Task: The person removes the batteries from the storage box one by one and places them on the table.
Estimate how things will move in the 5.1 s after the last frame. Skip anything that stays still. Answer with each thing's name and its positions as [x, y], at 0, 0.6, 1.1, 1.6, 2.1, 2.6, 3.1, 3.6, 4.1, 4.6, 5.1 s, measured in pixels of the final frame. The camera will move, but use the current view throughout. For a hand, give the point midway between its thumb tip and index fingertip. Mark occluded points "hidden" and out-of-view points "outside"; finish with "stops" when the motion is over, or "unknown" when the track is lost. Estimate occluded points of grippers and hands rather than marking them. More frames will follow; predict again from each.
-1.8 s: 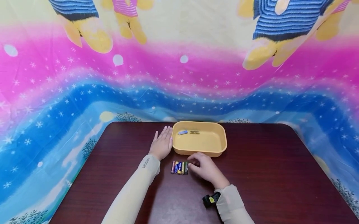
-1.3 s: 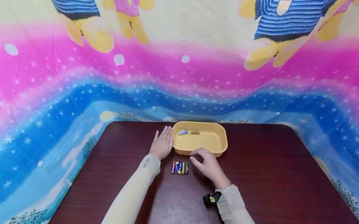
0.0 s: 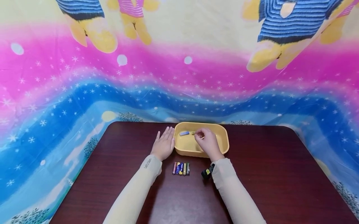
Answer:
right hand: [197, 135] [196, 132] [197, 133] [197, 136] [192, 139] [191, 141] [191, 141] [190, 139] [189, 134] stops

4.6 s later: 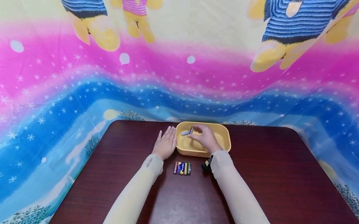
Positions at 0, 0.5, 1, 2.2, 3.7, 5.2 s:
gold and black battery: [191, 131] [190, 133] [191, 139] [193, 155] [194, 166] [193, 168]
right hand: [191, 132] [191, 134] [192, 139] [193, 156] [194, 168] [193, 170]

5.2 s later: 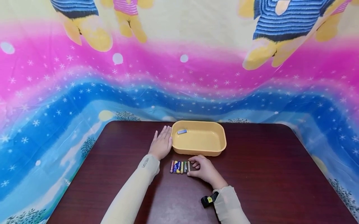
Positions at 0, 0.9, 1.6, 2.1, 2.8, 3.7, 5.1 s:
right hand: [189, 168] [191, 164] [193, 155] [194, 141] [188, 134] [184, 129] [181, 132]

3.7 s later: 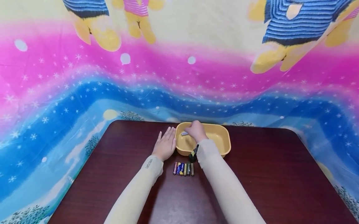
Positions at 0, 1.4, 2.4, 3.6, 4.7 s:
right hand: [189, 131] [185, 133] [186, 137] [190, 140] [195, 143]

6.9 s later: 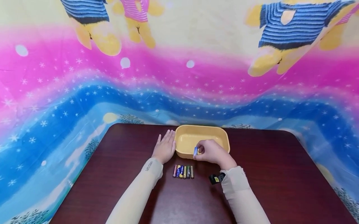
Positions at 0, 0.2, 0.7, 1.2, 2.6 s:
light blue battery: [196, 152] [196, 155] [196, 163] [196, 169] [196, 171]
right hand: [197, 155] [197, 159] [197, 167] [198, 173] [198, 174]

